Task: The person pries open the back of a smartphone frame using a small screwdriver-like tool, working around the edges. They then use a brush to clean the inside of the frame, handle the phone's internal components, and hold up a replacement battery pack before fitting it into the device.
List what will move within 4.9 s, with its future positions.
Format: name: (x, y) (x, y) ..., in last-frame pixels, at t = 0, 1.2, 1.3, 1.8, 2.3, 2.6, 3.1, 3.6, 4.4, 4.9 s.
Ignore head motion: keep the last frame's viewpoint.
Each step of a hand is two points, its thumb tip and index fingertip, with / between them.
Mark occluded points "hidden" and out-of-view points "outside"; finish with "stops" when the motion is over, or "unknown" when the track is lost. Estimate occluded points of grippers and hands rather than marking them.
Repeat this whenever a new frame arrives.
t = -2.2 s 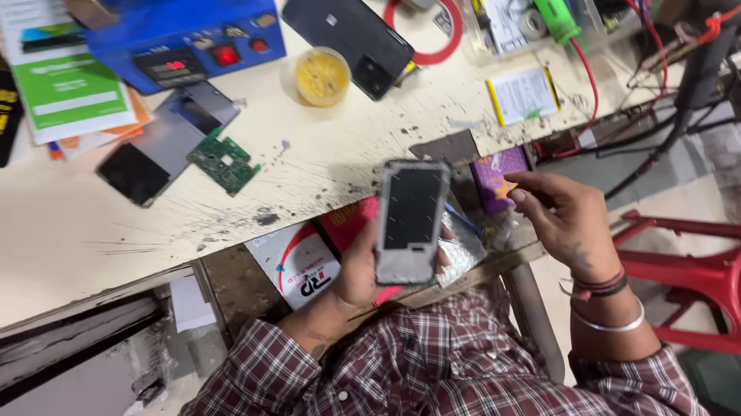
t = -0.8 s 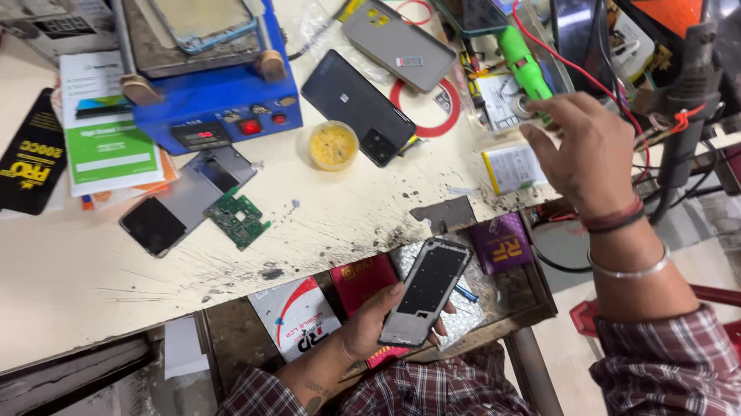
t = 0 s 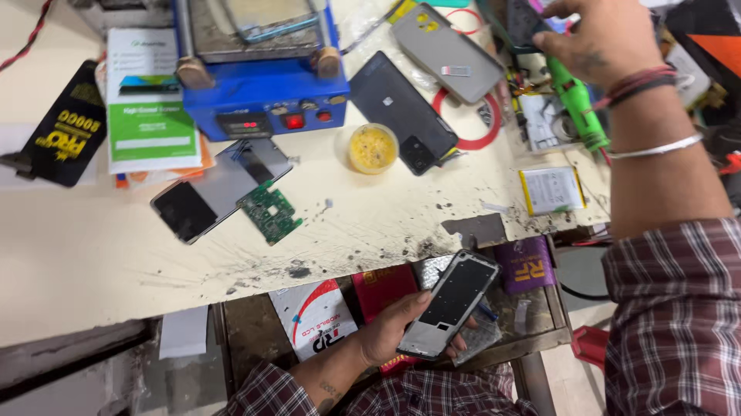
smartphone frame with black and silver inner plate: (449, 304) (449, 303) (448, 305) (443, 304) (442, 303) (444, 302) (445, 301) (450, 301) (459, 364) (532, 387)
gray phone case: (447, 52) (447, 52) (447, 52) (447, 52) (447, 52) (447, 52) (442, 41) (478, 19) (482, 62) (482, 62)
left hand: (426, 290)/(468, 304) (426, 287)/(466, 306) (426, 288)/(466, 307) (420, 286)/(461, 300) (418, 285)/(459, 299) (421, 286)/(462, 297) (422, 285)/(461, 297) (427, 287)/(465, 297) (418, 358)/(479, 346) outside/(536, 413)
right hand: (542, 45)/(554, 15) (619, 104)/(628, 80) (624, 101)/(631, 80) (628, 99)/(643, 62) (625, 95)/(647, 63) (609, 76)/(612, 50) (481, 85)/(476, 85) (501, 71)/(500, 73) (549, 299)/(543, 287) (492, 359)/(491, 339)

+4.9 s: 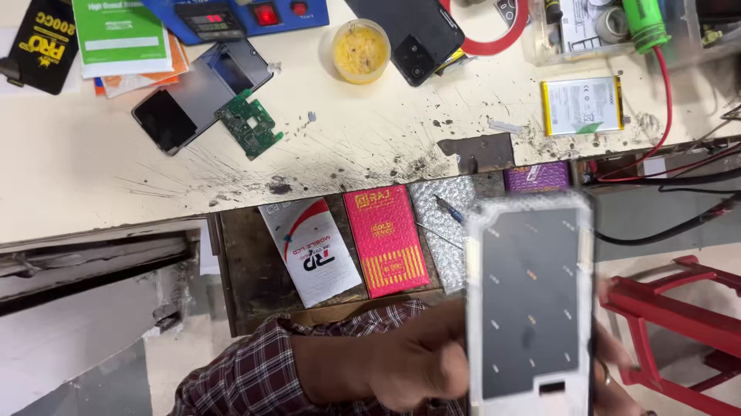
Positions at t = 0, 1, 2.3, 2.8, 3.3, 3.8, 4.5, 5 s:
smartphone frame with black and silver inner plate: (530, 318) (434, 236) (394, 238) (482, 378) (453, 252) (438, 233) (388, 219) (388, 212)
left hand: (447, 370)/(534, 344) (427, 272)/(422, 196) (364, 292)/(435, 207) (403, 368)/(500, 374) (457, 288)/(475, 217) (439, 288)/(451, 214) (381, 269)/(395, 201) (383, 269)/(389, 197)
right hand: (509, 295)/(511, 276) (453, 332)/(448, 226) (500, 312)/(472, 262) (512, 280)/(486, 255) (464, 340)/(470, 227) (448, 345)/(446, 240) (439, 324)/(438, 239) (437, 351)/(421, 277)

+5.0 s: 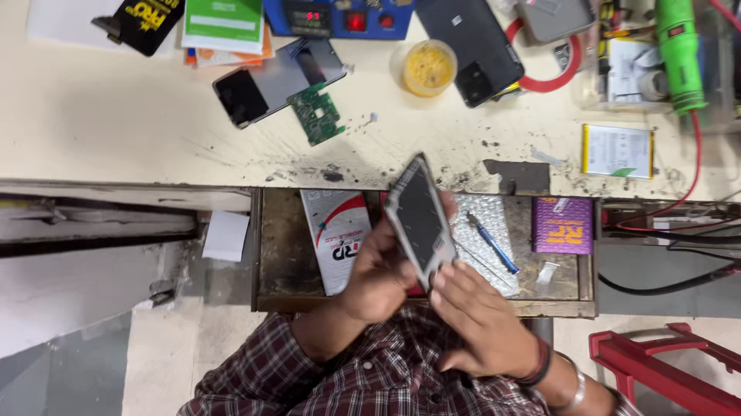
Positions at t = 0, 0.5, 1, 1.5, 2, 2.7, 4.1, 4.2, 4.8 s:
smartphone frame with black and silver inner plate: (421, 221) (394, 219) (455, 315) (433, 286) (438, 291) (448, 268) (465, 287) (460, 287) (470, 287)
left hand: (409, 273)/(423, 207) (379, 261)/(411, 185) (381, 309)/(472, 295) (400, 268)/(455, 279) (405, 276)/(457, 288) (433, 252)/(469, 275) (443, 266)/(471, 292) (451, 265)/(478, 295) (451, 267)/(480, 290)
right hand: (439, 365)/(435, 291) (445, 341)/(443, 292) (517, 307)/(513, 291) (488, 353)/(470, 285) (523, 265)/(520, 244) (729, 27)/(738, 20) outside unknown

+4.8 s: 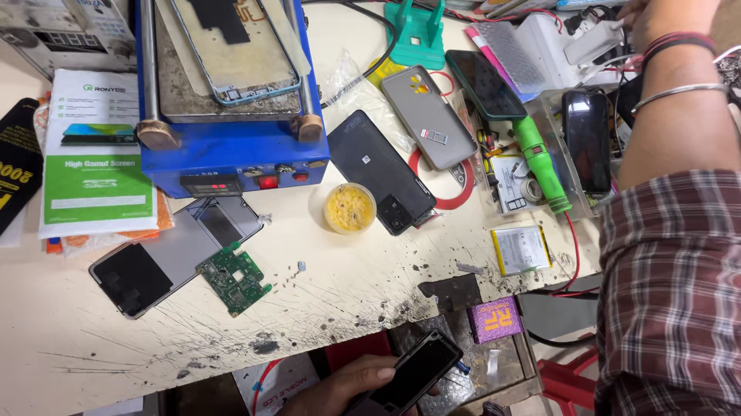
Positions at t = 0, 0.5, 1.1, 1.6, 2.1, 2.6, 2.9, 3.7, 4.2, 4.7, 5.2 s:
smartphone frame with black and silver inner plate: (408, 379) (400, 372) (399, 355) (339, 271) (334, 254) (326, 276) (336, 287) (323, 330) (334, 299) (343, 261) (363, 252)
green electric screwdriver-like tool: (541, 163) (540, 165) (655, 190) (515, 381) (473, 368) (470, 362) (474, 357) (468, 356) (482, 348) (490, 347) (497, 343)
left hand: (385, 364)/(417, 377) (391, 354)/(425, 372) (386, 338)/(429, 349) (307, 279)/(366, 233) (257, 294)/(339, 198) (232, 326)/(325, 208) (249, 334)/(341, 219) (252, 387)/(325, 243) (248, 357)/(341, 219) (274, 293)/(342, 201) (306, 263)/(372, 188)
right hand: (635, 10)/(635, 14) (528, 140)/(548, 123) (603, 173)/(620, 148) (479, 355)/(480, 316) (429, 343)/(437, 324) (428, 344)/(434, 326) (432, 340)/(438, 325) (428, 338)/(435, 325) (437, 328)/(443, 316) (440, 319)/(446, 301) (442, 303)/(449, 288)

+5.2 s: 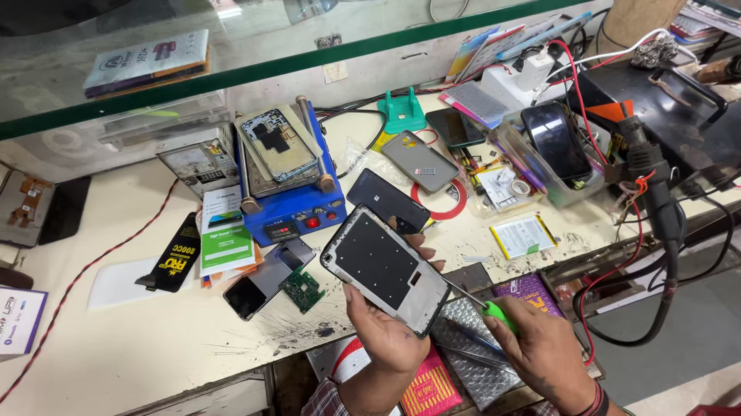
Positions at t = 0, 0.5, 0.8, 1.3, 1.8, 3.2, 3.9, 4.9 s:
smartphone frame with black and silver inner plate: (386, 270) (394, 280) (401, 300) (391, 309) (401, 313) (408, 332) (422, 338) (431, 343)
green electric screwdriver-like tool: (499, 317) (497, 322) (492, 332) (490, 345) (486, 342) (492, 355) (491, 342) (494, 327)
left hand: (345, 282)/(384, 226) (352, 290)/(393, 239) (360, 306)/(397, 260) (353, 317)/(389, 268) (360, 319)/(399, 273) (410, 335)/(410, 297) (426, 341)/(434, 309) (437, 345)/(449, 317)
right hand: (488, 320)/(493, 306) (486, 324)/(494, 314) (483, 333)/(492, 324) (481, 347)/(491, 341) (478, 346)/(486, 336) (479, 357)/(486, 345) (479, 343)/(484, 329) (480, 328)/(486, 316)

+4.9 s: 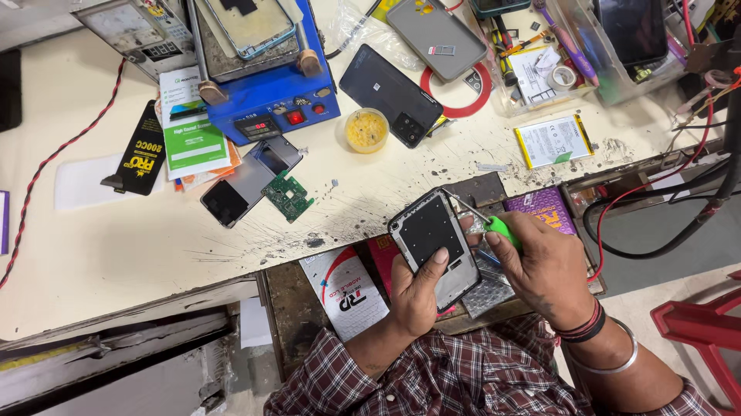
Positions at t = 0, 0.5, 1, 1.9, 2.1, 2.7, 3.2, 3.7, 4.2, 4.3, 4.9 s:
smartphone frame with black and silver inner plate: (434, 248) (435, 248) (435, 247) (438, 241) (440, 239) (431, 230) (431, 230) (439, 232) (484, 250) (493, 244) (492, 249)
green electric screwdriver-like tool: (504, 233) (503, 232) (500, 233) (496, 224) (497, 223) (532, 201) (537, 215) (510, 232) (541, 231) (558, 226) (554, 233)
left hand: (441, 251)/(456, 223) (441, 250)/(461, 228) (442, 248)/(461, 226) (445, 235)/(464, 218) (446, 234)/(461, 217) (434, 222)/(450, 203) (430, 222)/(444, 197) (423, 217)/(452, 196) (470, 234)/(484, 202) (474, 244)/(472, 192) outside
right hand: (489, 234)/(497, 222) (488, 234)/(496, 220) (487, 234)/(496, 224) (488, 225)/(498, 222) (488, 224)/(498, 220) (533, 193)/(521, 202) (523, 210)/(510, 215) (491, 240)/(489, 226) (507, 236)/(511, 212) (524, 232)/(530, 206) (522, 238)/(531, 213)

